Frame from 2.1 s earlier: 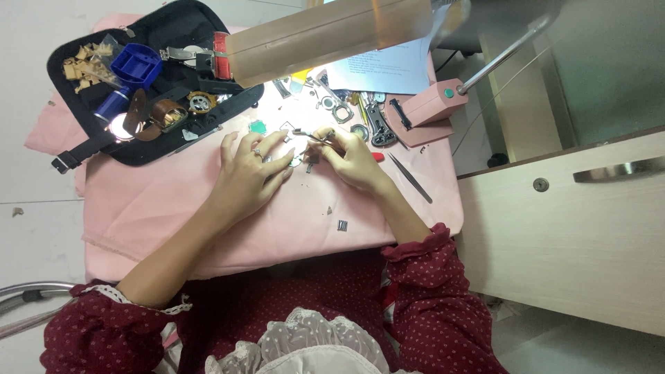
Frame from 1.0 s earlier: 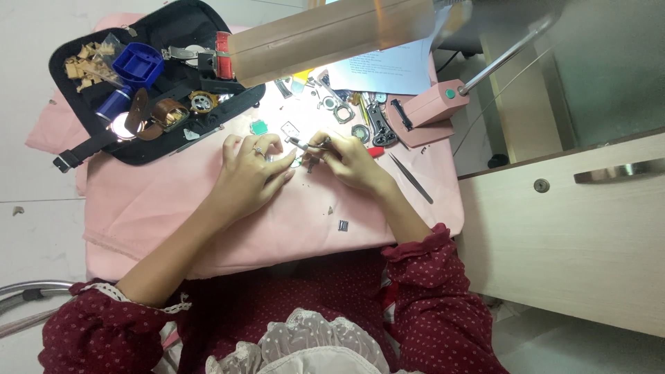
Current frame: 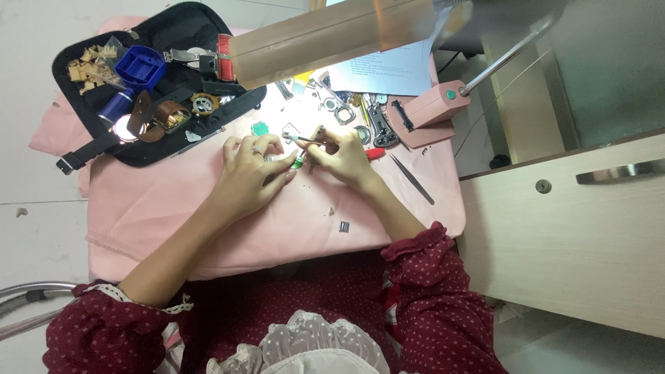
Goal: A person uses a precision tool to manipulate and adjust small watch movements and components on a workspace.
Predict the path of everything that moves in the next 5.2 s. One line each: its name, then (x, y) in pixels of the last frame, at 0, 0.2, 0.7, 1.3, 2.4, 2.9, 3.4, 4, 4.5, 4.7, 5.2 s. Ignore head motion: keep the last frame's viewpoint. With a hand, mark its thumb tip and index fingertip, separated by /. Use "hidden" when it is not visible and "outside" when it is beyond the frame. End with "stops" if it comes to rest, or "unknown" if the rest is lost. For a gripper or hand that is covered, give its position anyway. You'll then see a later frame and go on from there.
right hand: (303, 146)/(308, 150) (303, 148)/(303, 149) (310, 154)/(304, 147) (310, 156)/(300, 148) (314, 152)/(307, 148) (309, 153)/(303, 151) (312, 162)/(306, 135) (315, 150)/(314, 149) (313, 156)/(314, 151) stops

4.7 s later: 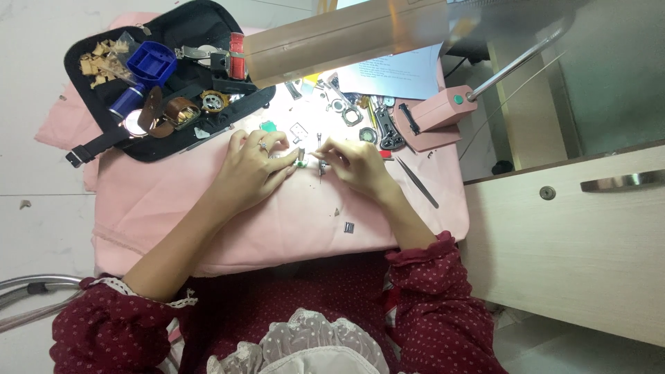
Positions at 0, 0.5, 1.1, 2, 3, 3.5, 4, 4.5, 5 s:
small watchmaker's hammer: (313, 154) (314, 154) (314, 153) (313, 155) (314, 158) (313, 162) (328, 130) (327, 131) (320, 210)
left hand: (292, 169)/(297, 156) (292, 171)/(297, 157) (292, 170)/(297, 157) (292, 171)/(297, 157) (293, 170)/(297, 157) (292, 171)/(297, 157) (294, 171)/(303, 151) (299, 177)/(307, 167) (295, 180)/(297, 166)
right hand: (321, 157)/(323, 156) (322, 158)/(322, 155) (322, 157)/(322, 157) (319, 159)/(321, 160) (322, 161)/(321, 157) (320, 168)/(321, 165) (336, 134)/(334, 134) (334, 134)/(334, 133) (317, 206)/(321, 202)

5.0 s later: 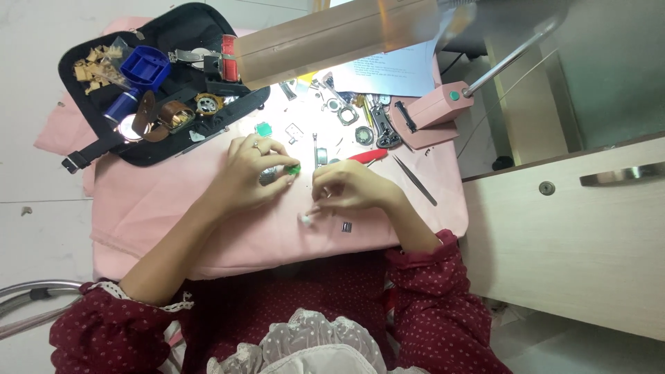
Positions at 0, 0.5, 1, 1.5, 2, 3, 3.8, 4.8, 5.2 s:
thin precision screwdriver: (315, 156) (315, 156) (312, 159) (309, 151) (323, 148) (303, 158) (332, 177) (324, 181) (323, 182)
left hand: (291, 181)/(293, 167) (283, 184)/(285, 165) (287, 191)/(284, 167) (296, 185)/(289, 163) (298, 185)/(290, 165) (300, 184)/(291, 163) (296, 200)/(298, 170) (303, 201)/(298, 169) (306, 203)/(297, 169)
right hand: (314, 206)/(317, 202) (314, 158)/(318, 152) (305, 150)/(311, 144) (307, 155)/(305, 143) (318, 140)/(320, 114) (305, 156)/(298, 143) (311, 183)/(303, 182) (325, 183)/(320, 175) (323, 184)/(317, 180)

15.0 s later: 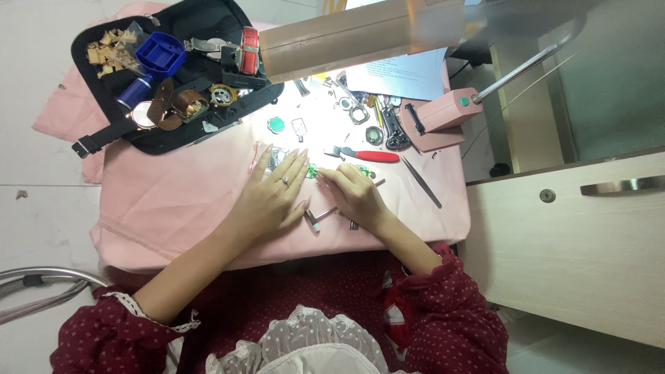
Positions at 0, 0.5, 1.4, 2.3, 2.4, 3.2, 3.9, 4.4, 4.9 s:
thin precision screwdriver: (339, 175) (340, 176) (339, 175) (341, 170) (341, 170) (340, 160) (343, 157) (347, 161) (341, 171)
left hand: (309, 201)/(310, 165) (310, 200)/(310, 165) (309, 200)/(311, 164) (309, 201)/(310, 165) (309, 202)/(310, 165) (307, 197)/(311, 165) (299, 189)/(297, 170) (301, 189)/(309, 169) (305, 192)/(303, 176)
right hand: (325, 177)/(319, 172) (327, 177)/(322, 174) (327, 178)/(320, 173) (326, 171)/(323, 168) (327, 170)/(325, 165) (337, 164)/(337, 162) (336, 162)/(337, 156) (341, 159)/(342, 154) (343, 166)/(339, 171)

